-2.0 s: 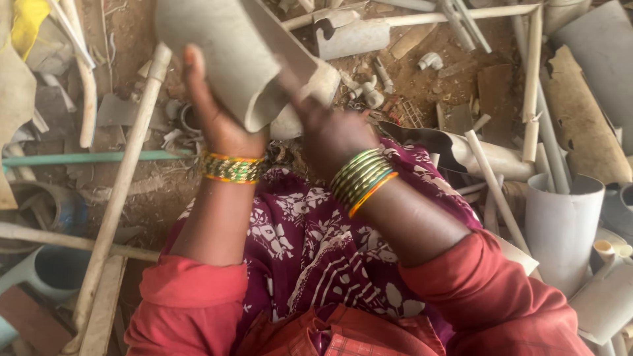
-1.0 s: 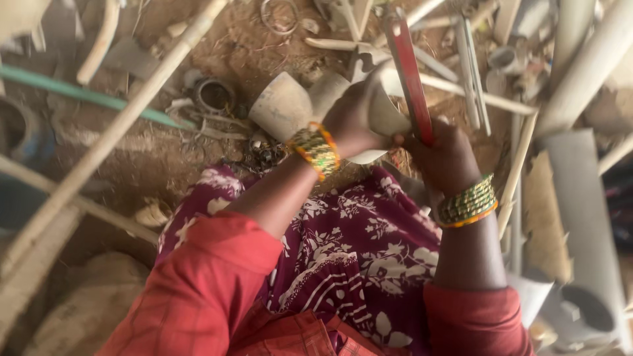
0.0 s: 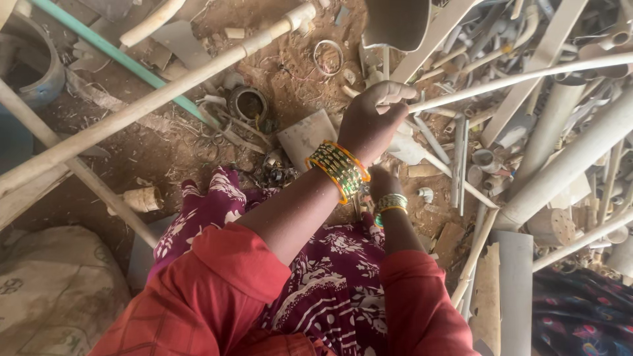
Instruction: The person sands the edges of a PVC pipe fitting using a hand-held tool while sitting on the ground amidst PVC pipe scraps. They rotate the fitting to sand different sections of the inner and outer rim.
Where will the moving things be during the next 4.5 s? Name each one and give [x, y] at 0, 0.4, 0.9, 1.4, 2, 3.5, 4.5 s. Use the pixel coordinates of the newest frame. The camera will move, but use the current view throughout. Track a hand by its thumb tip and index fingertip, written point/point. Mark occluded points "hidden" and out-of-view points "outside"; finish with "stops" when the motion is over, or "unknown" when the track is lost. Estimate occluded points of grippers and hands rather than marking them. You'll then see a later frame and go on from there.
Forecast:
grey split PVC pipe piece: [452, 136] [457, 139] [429, 152] [414, 139] [406, 138] [426, 126] [423, 126]
red flat metal blade tool: [495, 147] [528, 167] [519, 161] [408, 159] [435, 164] [470, 132] [481, 138]
left hand: [403, 104]/[409, 93] [397, 107]/[395, 116] [425, 141]/[424, 135] [403, 153]/[418, 129] [388, 156]/[389, 156] [397, 105]/[414, 106] [413, 174]/[428, 154]
right hand: [383, 173]/[378, 163] [475, 173]/[473, 176] [478, 178]/[514, 162] [434, 184]/[445, 158] [455, 181]/[465, 154] [443, 172]/[461, 143] [457, 173]/[473, 147]

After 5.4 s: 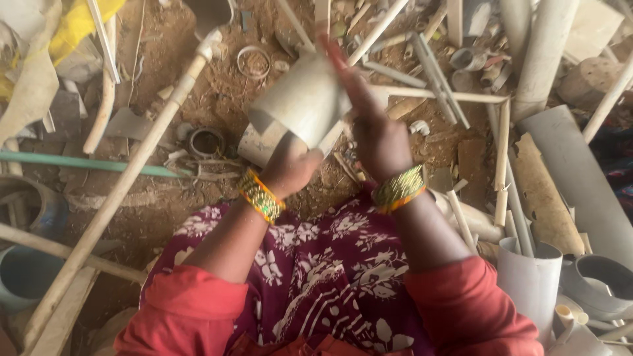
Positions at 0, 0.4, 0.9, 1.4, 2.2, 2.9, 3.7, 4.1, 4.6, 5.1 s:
grey split PVC pipe piece: [300, 101] [288, 105] [281, 93] [285, 94] [297, 105] [302, 101] [307, 99] [307, 99] [311, 112] [303, 104]
red flat metal blade tool: [346, 77] [338, 78] [295, 116] [345, 79] [315, 115] [308, 121] [383, 70] [328, 109] [361, 89] [302, 126]
left hand: [318, 153]/[325, 133] [308, 153]/[311, 115] [297, 152]/[300, 125] [309, 155]/[312, 123] [319, 151]/[314, 122] [316, 158]/[321, 143] [320, 152]/[324, 136] [319, 153]/[318, 142] [319, 159]/[312, 141] [313, 158]/[319, 132]
right hand: [351, 122]/[344, 89] [339, 122]/[333, 87] [333, 130]/[315, 104] [359, 118]/[353, 83] [348, 131]/[340, 104] [348, 132]/[335, 104] [381, 112]/[388, 78] [343, 134]/[337, 102] [370, 114]/[373, 80] [359, 122]/[347, 96]

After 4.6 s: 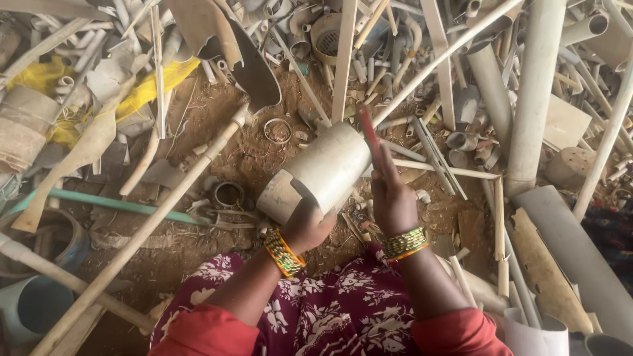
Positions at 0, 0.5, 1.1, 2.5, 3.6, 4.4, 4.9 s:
grey split PVC pipe piece: [329, 164] [324, 156] [338, 150] [322, 163] [326, 159] [322, 156] [316, 160]
red flat metal blade tool: [373, 146] [322, 176] [330, 167] [363, 150] [316, 172] [359, 140] [359, 150]
left hand: [335, 204]/[330, 188] [331, 202]/[337, 181] [338, 200]/[345, 181] [334, 201]/[333, 195] [338, 201]/[339, 187] [334, 197]/[336, 189] [325, 195]/[327, 195]
right hand: [381, 167]/[383, 139] [371, 174]/[361, 152] [367, 179]/[357, 155] [365, 175]/[361, 147] [356, 186]/[348, 156] [374, 175]/[366, 148] [374, 177]/[366, 147]

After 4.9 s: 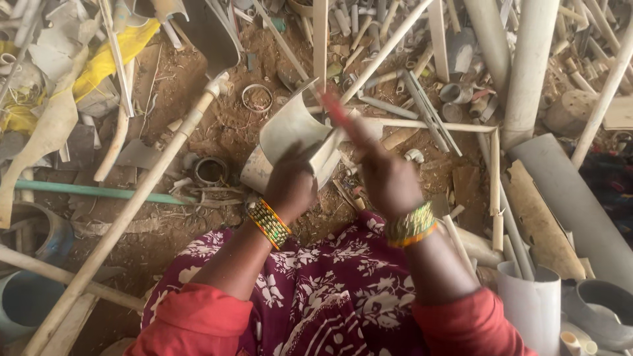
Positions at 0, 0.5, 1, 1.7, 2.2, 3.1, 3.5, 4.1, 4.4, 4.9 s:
grey split PVC pipe piece: [300, 132] [286, 108] [293, 107] [333, 130] [295, 126] [318, 129] [323, 145] [305, 153] [307, 144] [296, 132]
red flat metal blade tool: [344, 119] [356, 116] [335, 143] [311, 135] [332, 93] [340, 113] [359, 111] [330, 130] [348, 125] [336, 127]
left hand: [311, 169]/[313, 169] [300, 145]/[322, 127] [297, 142]/[324, 130] [327, 181]/[326, 179] [314, 162]/[301, 169] [288, 141]/[304, 130] [284, 144]/[307, 133] [318, 172]/[325, 171] [320, 186]/[324, 191] [311, 178]/[313, 173]
right hand: [361, 148]/[352, 116] [370, 158]/[364, 125] [378, 157]/[358, 133] [347, 157]/[340, 123] [339, 147]/[336, 109] [350, 154]/[351, 120] [363, 143]/[368, 108] [348, 152]/[343, 128] [361, 145]/[346, 119] [358, 149]/[338, 124]

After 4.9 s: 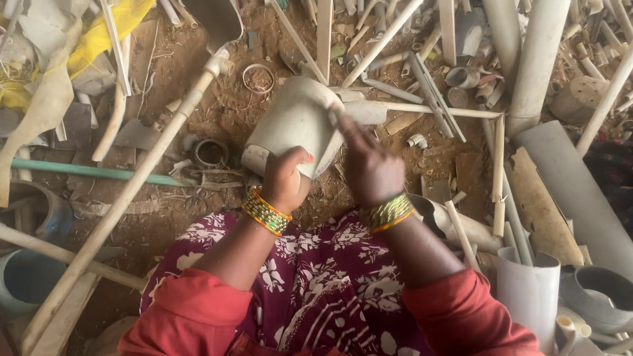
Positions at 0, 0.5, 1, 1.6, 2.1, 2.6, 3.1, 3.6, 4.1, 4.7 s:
grey split PVC pipe piece: [295, 123] [289, 132] [294, 123] [291, 117] [291, 130] [266, 119] [279, 124] [265, 110] [268, 118] [274, 123]
red flat metal blade tool: [336, 117] [311, 145] [316, 119] [278, 151] [327, 112] [261, 135] [281, 131] [269, 152] [346, 89] [282, 132]
left hand: [310, 169]/[313, 164] [253, 130]/[280, 115] [238, 126]/[281, 109] [228, 123]/[272, 111] [238, 124]/[275, 107] [212, 122]/[245, 101] [227, 123]/[259, 109] [214, 122]/[251, 108] [227, 119]/[254, 99] [217, 122]/[262, 103]
right hand: [358, 139]/[338, 114] [342, 153]/[313, 134] [348, 156]/[320, 130] [336, 168]/[306, 146] [340, 162]/[324, 130] [302, 189]/[277, 147] [320, 161]/[303, 135] [324, 160]/[314, 145] [350, 135]/[344, 103] [315, 164]/[302, 146]

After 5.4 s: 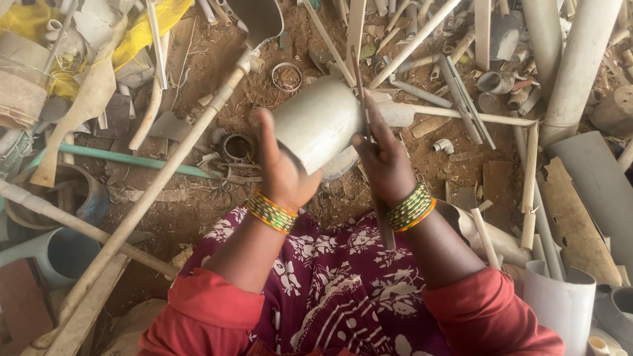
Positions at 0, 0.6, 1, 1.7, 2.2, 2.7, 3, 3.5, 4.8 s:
grey split PVC pipe piece: [316, 123] [303, 118] [340, 115] [338, 121] [322, 123] [329, 125] [337, 121] [334, 127] [328, 122]
red flat metal blade tool: [363, 107] [302, 146] [383, 101] [339, 146] [339, 143] [339, 140] [319, 136] [374, 99] [368, 93]
left hand: [265, 114]/[313, 100] [266, 117]/[297, 105] [306, 117]/[332, 104] [310, 120]/[343, 114] [285, 122]/[309, 111] [294, 128]/[315, 120] [340, 158]/[341, 145] [340, 163]/[341, 141] [314, 139]/[323, 113]
right hand: [356, 140]/[370, 97] [340, 158]/[326, 137] [399, 142]/[392, 106] [379, 168]/[367, 141] [367, 172]/[361, 152] [370, 163]/[355, 130] [370, 159]/[354, 130] [382, 150]/[375, 127] [370, 148]/[367, 118]

